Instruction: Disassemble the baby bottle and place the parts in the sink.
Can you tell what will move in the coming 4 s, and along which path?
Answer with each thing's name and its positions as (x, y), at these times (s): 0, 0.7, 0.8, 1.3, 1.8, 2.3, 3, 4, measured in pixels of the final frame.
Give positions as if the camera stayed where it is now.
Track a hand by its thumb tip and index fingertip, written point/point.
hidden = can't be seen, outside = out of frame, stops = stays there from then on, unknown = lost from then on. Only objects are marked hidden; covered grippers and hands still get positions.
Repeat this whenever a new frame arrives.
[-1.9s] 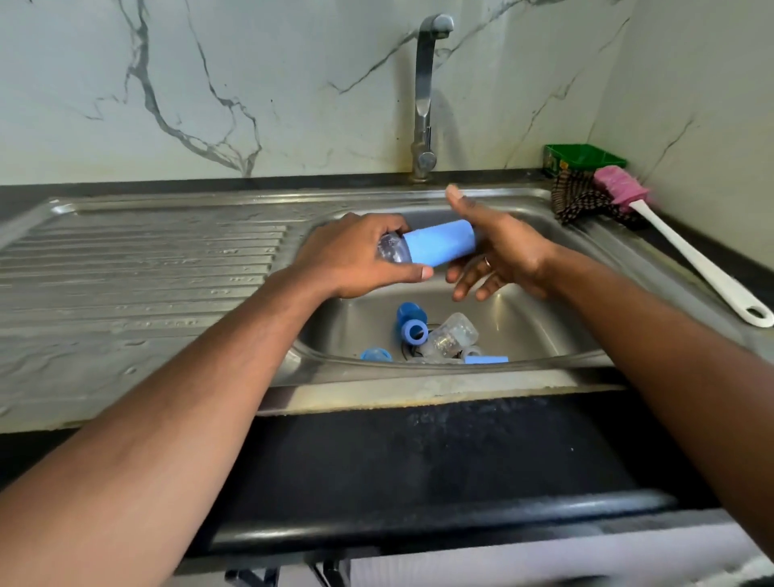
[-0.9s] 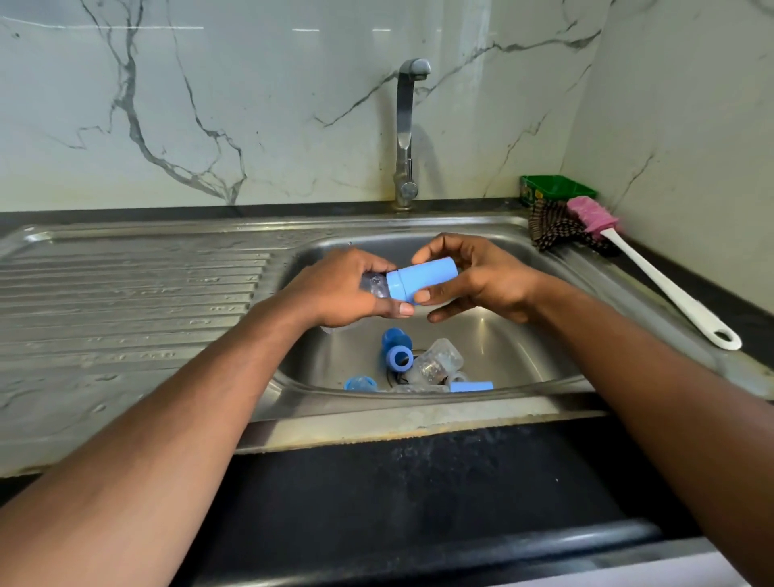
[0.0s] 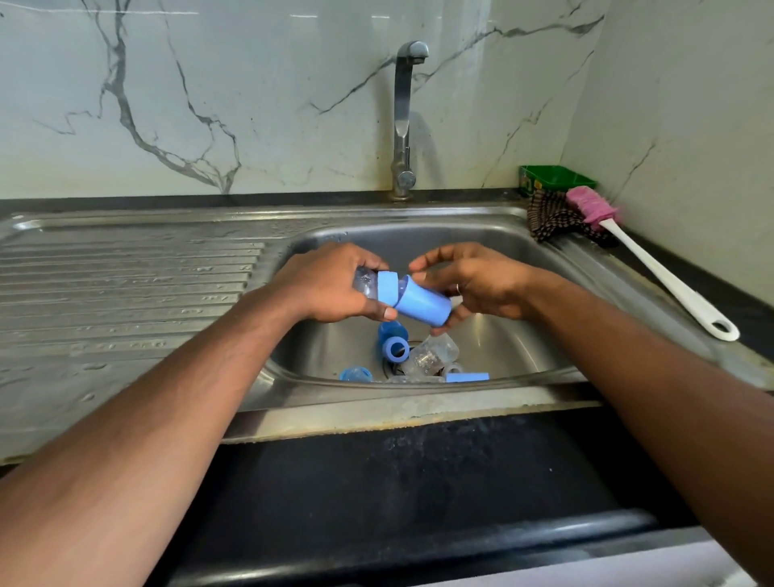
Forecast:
clear baby bottle body: (363, 282) (317, 331) (341, 335) (416, 267) (389, 254) (391, 260) (398, 264) (419, 359)
light blue bottle cap: (424, 304) (353, 337) stops
blue screw ring: (387, 288) (364, 295) (368, 288) (375, 223) (350, 251) (343, 250) (351, 246) (395, 316)
clear bottle nipple: (403, 287) (381, 287) (378, 273) (353, 213) (316, 228) (316, 229) (316, 230) (379, 300)
left hand: (398, 315)/(392, 278) (380, 320)/(366, 290) (385, 309)/(368, 281) (402, 223)/(389, 231) (348, 216)/(342, 250) (355, 221)/(348, 243) (360, 215)/(361, 236) (400, 333)/(403, 304)
right hand: (417, 285)/(412, 279) (433, 281)/(438, 240) (428, 288)/(427, 253) (405, 235)/(391, 279) (364, 270)/(377, 259) (390, 251)/(401, 252) (411, 236)/(392, 263) (413, 330)/(429, 325)

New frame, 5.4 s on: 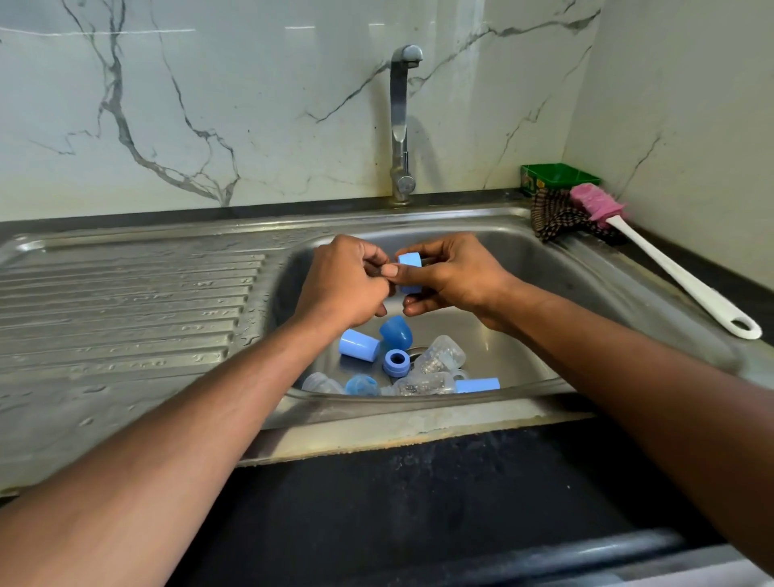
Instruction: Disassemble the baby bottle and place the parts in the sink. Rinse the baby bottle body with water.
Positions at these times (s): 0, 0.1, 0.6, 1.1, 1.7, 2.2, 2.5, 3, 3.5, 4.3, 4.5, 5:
clear baby bottle body: (418, 385) (418, 385) (418, 385) (418, 385) (418, 385) (418, 385) (419, 390) (411, 357) (438, 234) (402, 237) stops
blue screw ring: (410, 271) (411, 271) (419, 250) (433, 350) (419, 316) (408, 303) stops
clear bottle nipple: hidden hidden (393, 255) (366, 313) hidden hidden hidden hidden (373, 314) stops
left hand: (375, 278)/(396, 276) (375, 279)/(397, 276) (387, 268)/(396, 268) (375, 329)/(371, 314) (338, 346)/(347, 315) (355, 344)/(349, 316) (357, 330)/(351, 303) (357, 307)/(356, 291) (393, 211)/(380, 227) (408, 158)/(405, 175) (394, 178)/(389, 186) (385, 210)/(396, 215)
right hand: (386, 272)/(390, 271) (388, 271)/(393, 265) (417, 246)/(403, 239) (419, 366)/(419, 343) (412, 328)/(414, 295) (421, 366)/(412, 341) (395, 400)/(388, 361) (379, 362)/(395, 339) (456, 201)/(445, 218) (408, 200)/(405, 217) (396, 204)/(398, 213) (386, 209)/(388, 210)

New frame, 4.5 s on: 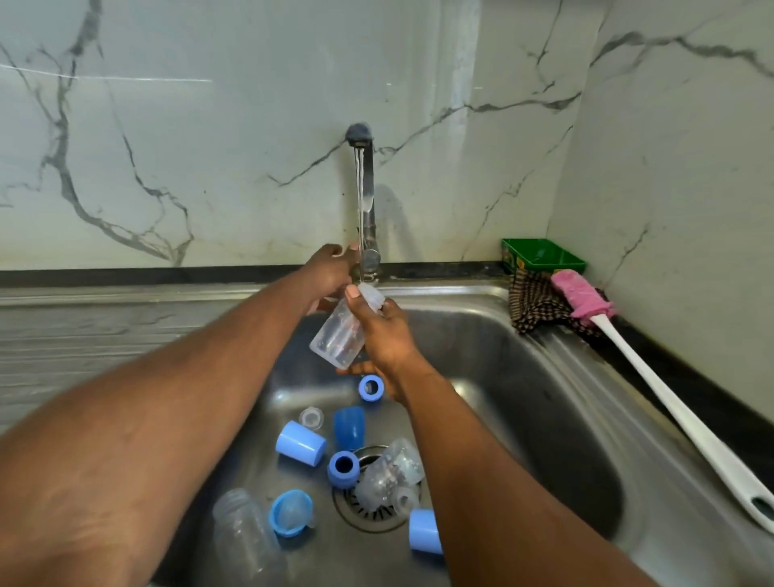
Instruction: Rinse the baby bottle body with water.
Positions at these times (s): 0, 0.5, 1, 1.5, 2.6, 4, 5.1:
clear baby bottle body: (346, 328) (350, 328) (375, 292) (353, 287) (371, 332) (378, 339) (438, 270)
left hand: (355, 253)/(352, 259) (333, 295)/(352, 296) (378, 304)/(366, 251) (321, 275)/(331, 268) (362, 297)/(369, 296) (315, 299)/(330, 301) (349, 338)/(352, 344)
right hand: (346, 289)/(353, 295) (335, 293)/(342, 292) (376, 241)/(367, 252) (360, 259)/(351, 277) (345, 334)/(367, 299) (359, 364)/(378, 326) (413, 316)/(403, 287)

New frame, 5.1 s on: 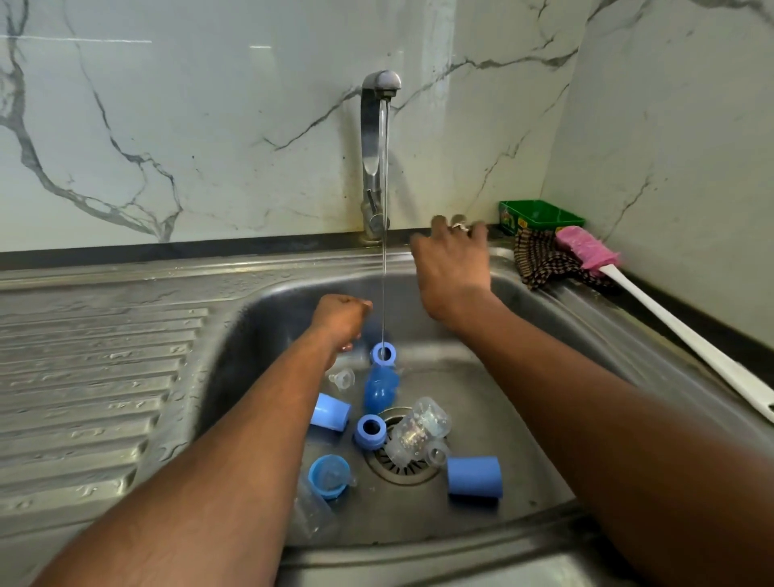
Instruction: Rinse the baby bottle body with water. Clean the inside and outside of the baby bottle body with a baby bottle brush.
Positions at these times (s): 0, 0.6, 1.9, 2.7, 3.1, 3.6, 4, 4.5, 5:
clear baby bottle body: (457, 230) (375, 299) (385, 318) (332, 273) (316, 319) (315, 304) (273, 281) (314, 297) (312, 284)
pink bottle brush with white handle: (639, 294) (639, 294) (639, 294) (545, 265) (387, 286) (410, 372) (390, 367) (395, 279) (401, 369)
left hand: (367, 304)/(371, 310) (342, 197)/(360, 218) (388, 277)/(392, 301) (314, 215)/(343, 246) (287, 270)/(335, 287) (293, 283)/(340, 300) (256, 246)/(300, 258) (294, 261)/(333, 273) (266, 257)/(330, 281)
right hand: (435, 277)/(422, 249) (364, 302)/(364, 300) (471, 280)/(480, 270) (445, 229)/(409, 170) (351, 283)/(318, 220) (337, 369)/(285, 320) (345, 358)/(295, 299) (353, 276)/(318, 212) (328, 363)/(269, 307)

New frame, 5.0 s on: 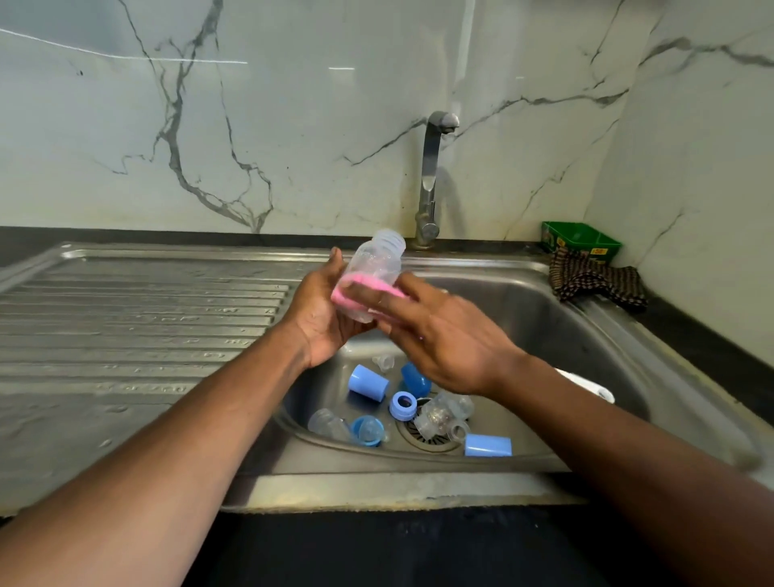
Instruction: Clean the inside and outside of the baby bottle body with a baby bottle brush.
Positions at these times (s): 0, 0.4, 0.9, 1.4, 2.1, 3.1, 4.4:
clear baby bottle body: (373, 271) (370, 290) (370, 285) (358, 274) (368, 305) (386, 303) (367, 282)
pink bottle brush with white handle: (433, 323) (451, 305) (422, 317) (439, 320) (423, 293) (439, 286) (439, 330)
left hand: (343, 248)/(386, 271) (369, 257)/(392, 267) (361, 255)/(391, 272) (351, 245)/(382, 265) (368, 259)/(400, 280) (384, 272)/(405, 281) (359, 242)/(392, 274)
right hand: (381, 323)/(347, 279) (391, 290)/(358, 244) (381, 322)/(344, 272) (382, 312)/(341, 272) (400, 295)/(370, 246) (415, 274)/(400, 230) (385, 322)/(357, 275)

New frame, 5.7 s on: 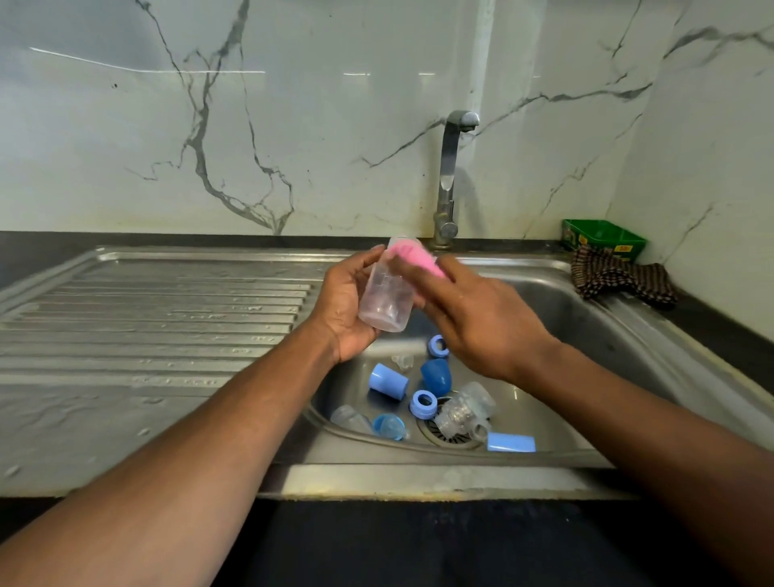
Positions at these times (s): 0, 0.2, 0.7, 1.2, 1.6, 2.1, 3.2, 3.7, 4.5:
clear baby bottle body: (389, 293) (387, 279) (389, 291) (396, 291) (390, 289) (381, 303) (384, 308) (379, 304) (365, 287)
pink bottle brush with white handle: (449, 283) (439, 305) (455, 279) (435, 335) (460, 333) (441, 301) (439, 305) (439, 290) (403, 337)
left hand: (390, 253)/(413, 263) (389, 249)/(412, 263) (387, 244)/(410, 258) (403, 263)/(423, 280) (387, 262)/(415, 276) (386, 248)/(411, 268) (392, 259)/(414, 277) (385, 254)/(408, 270) (372, 250)/(389, 271)
right hand: (416, 300)/(388, 254) (406, 315)/(366, 277) (423, 291)/(392, 247) (396, 348)/(352, 322) (395, 331)/(362, 295) (403, 305)/(373, 266) (399, 309)/(373, 270) (400, 295)/(376, 257) (361, 333)/(336, 299)

